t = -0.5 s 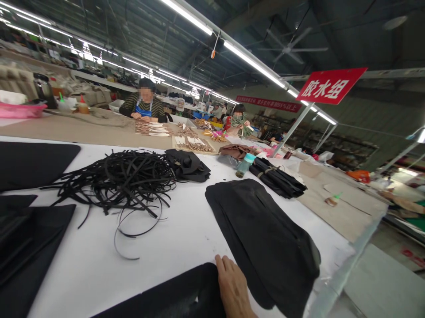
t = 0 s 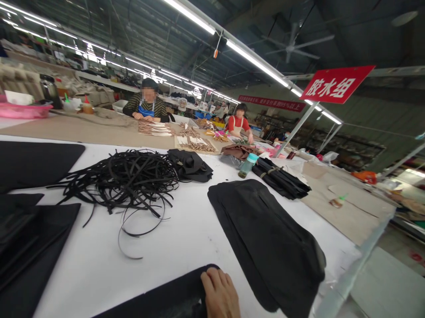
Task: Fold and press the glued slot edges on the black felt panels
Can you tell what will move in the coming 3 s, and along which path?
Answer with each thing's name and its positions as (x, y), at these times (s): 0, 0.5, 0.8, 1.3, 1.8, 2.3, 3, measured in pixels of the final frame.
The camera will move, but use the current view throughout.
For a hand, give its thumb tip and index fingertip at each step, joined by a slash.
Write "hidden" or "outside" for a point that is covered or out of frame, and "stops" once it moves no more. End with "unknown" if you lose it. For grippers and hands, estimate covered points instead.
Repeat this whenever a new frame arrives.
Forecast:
black felt panel with slot: (173, 300) outside outside stops
thin black strip: (147, 232) (147, 232) (147, 232) (139, 239) (142, 244) (149, 243) (184, 222)
thin black strip: (119, 240) (119, 240) (119, 240) (118, 245) (144, 228) (156, 222) (203, 211)
right hand: (210, 286)/(201, 277) (215, 272)/(204, 268) (127, 279)/(132, 262) (139, 248)/(134, 256) (154, 233)/(152, 239) (167, 226)/(162, 230) (200, 228)/(197, 238)

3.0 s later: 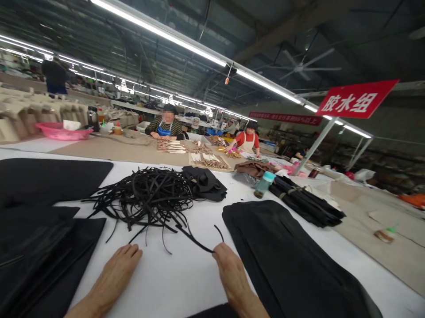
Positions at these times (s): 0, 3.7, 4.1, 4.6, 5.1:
thin black strip: (199, 245) hidden outside outside outside
thin black strip: (219, 233) hidden hidden outside outside

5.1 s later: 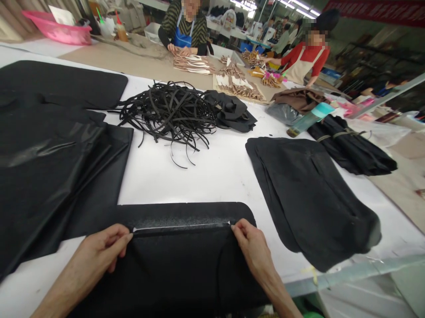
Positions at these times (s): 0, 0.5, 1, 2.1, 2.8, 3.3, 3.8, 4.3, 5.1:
thin black strip: (218, 269) (224, 253) (224, 253) (248, 265) (279, 276) (192, 254) (187, 245) (188, 221) (185, 221)
left hand: (133, 235)/(125, 246) (127, 235)/(125, 244) (125, 237)/(123, 245) (169, 250)/(190, 232) (93, 271)/(125, 241) (188, 273)/(196, 270) (142, 253)/(143, 266) (129, 224)/(127, 232) (125, 224)/(123, 231)
right hand: (233, 226)/(238, 238) (230, 228)/(234, 237) (229, 229)/(234, 237) (216, 252)/(195, 230) (244, 245)/(233, 229) (200, 230)/(195, 221) (217, 242)/(220, 254) (229, 220)/(231, 227) (225, 216)/(231, 226)

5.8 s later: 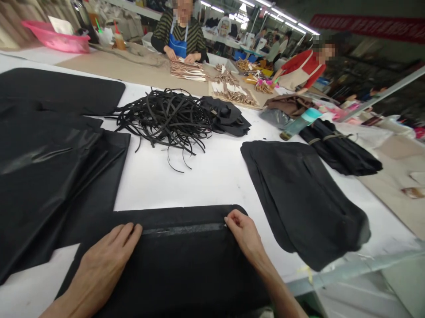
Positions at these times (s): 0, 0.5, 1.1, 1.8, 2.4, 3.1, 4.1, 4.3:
left hand: (117, 244)/(139, 229) (117, 249)/(146, 228) (113, 248)/(136, 225) (164, 242)/(185, 224) (89, 254)/(116, 229) (151, 244)/(162, 228) (161, 243)/(171, 237) (158, 243)/(167, 231)
right hand: (227, 217)/(231, 226) (227, 217)/(230, 228) (231, 216)/(230, 213) (203, 239)/(194, 223) (237, 233)/(227, 221) (186, 238)/(181, 242) (181, 240)/(175, 242) (182, 239)/(177, 243)

